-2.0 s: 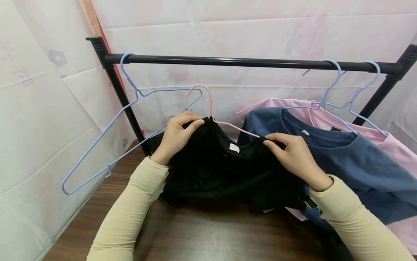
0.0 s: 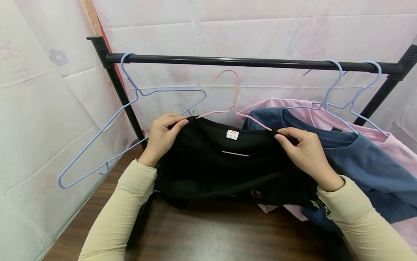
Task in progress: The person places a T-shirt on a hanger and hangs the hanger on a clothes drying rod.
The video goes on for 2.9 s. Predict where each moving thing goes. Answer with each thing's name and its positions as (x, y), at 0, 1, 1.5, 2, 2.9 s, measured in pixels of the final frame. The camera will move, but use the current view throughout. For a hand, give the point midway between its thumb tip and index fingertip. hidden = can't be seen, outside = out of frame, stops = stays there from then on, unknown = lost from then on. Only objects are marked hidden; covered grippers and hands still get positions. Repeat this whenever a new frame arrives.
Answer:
left hand: (182, 120) (177, 122) (177, 123) (174, 121) unknown
right hand: (272, 135) (281, 139) (289, 143) (292, 142) unknown

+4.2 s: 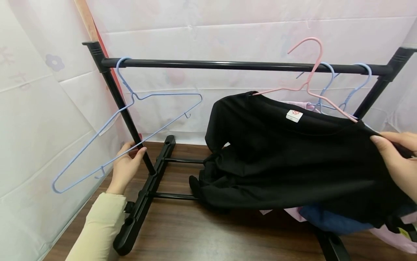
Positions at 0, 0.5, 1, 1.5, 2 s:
black T-shirt: (295, 159) (290, 166) (288, 172) (286, 173) hidden
pink wire hanger: (306, 86) (302, 95) (299, 103) (298, 104) hidden
right hand: (370, 134) (364, 143) (354, 153) (358, 153) unknown

